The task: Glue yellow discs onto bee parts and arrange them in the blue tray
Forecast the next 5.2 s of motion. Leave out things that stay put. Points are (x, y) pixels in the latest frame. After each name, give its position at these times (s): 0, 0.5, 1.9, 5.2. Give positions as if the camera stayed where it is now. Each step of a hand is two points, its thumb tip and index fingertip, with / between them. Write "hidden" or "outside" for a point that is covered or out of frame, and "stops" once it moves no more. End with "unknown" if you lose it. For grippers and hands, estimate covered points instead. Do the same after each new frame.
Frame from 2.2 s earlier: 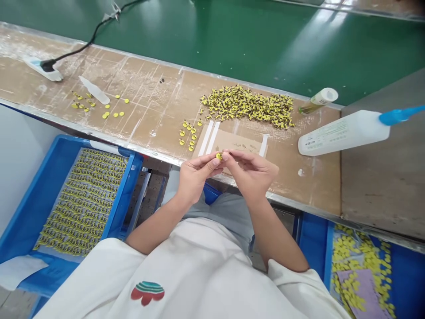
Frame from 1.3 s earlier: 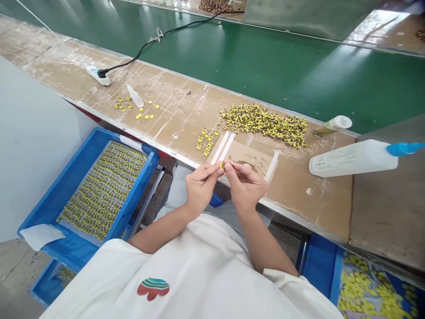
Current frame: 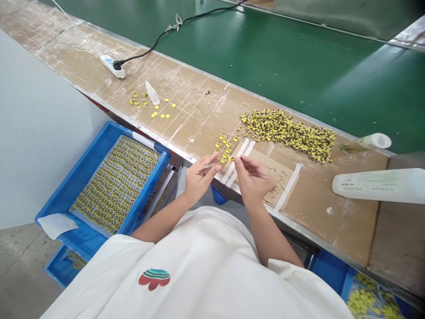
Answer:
left hand: (219, 168)/(217, 154) (212, 157)/(213, 140) (208, 153)/(214, 135) (62, 213)/(64, 212)
right hand: (234, 160)/(238, 157) (224, 163)/(226, 161) (212, 145)/(226, 134) (168, 184)/(179, 178)

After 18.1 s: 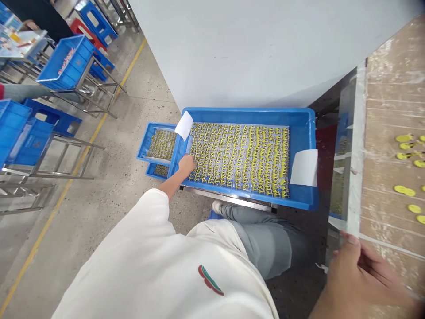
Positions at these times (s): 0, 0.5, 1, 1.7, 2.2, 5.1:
left hand: (197, 162)/(193, 161) (198, 164)/(194, 162) (196, 160)/(194, 159) (265, 191)/(270, 188) (350, 282)/(375, 297) (195, 132)/(191, 132)
right hand: (354, 240)/(354, 230) (351, 239)/(353, 230) (353, 240)/(354, 233) outside outside unknown

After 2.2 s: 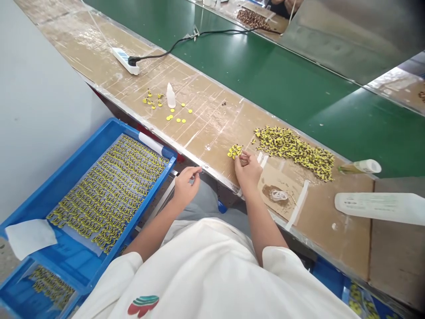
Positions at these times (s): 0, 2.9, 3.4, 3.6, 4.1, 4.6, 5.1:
bunch of bee parts with yellow discs: (234, 152) hidden hidden hidden (139, 201) (129, 208) (128, 211)
left hand: (197, 175)/(203, 168) (60, 226)/(56, 232) (54, 228)/(54, 227) (94, 212)/(95, 205) (118, 199)/(122, 192) (111, 208)/(113, 207) (111, 209)/(111, 210)

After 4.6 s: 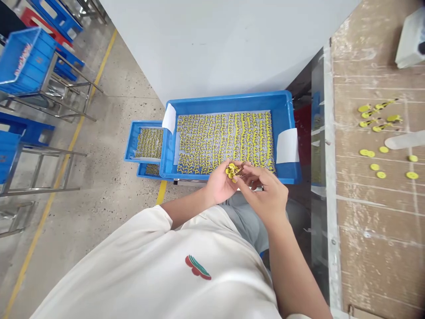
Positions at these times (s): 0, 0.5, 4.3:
bunch of bee parts with yellow discs: (232, 171) (229, 171) (181, 148)
left hand: (229, 159)/(239, 164) (229, 159)/(233, 163) (180, 144)/(182, 139)
right hand: (239, 178)/(243, 169) (232, 180)/(236, 170) (305, 189)/(308, 186)

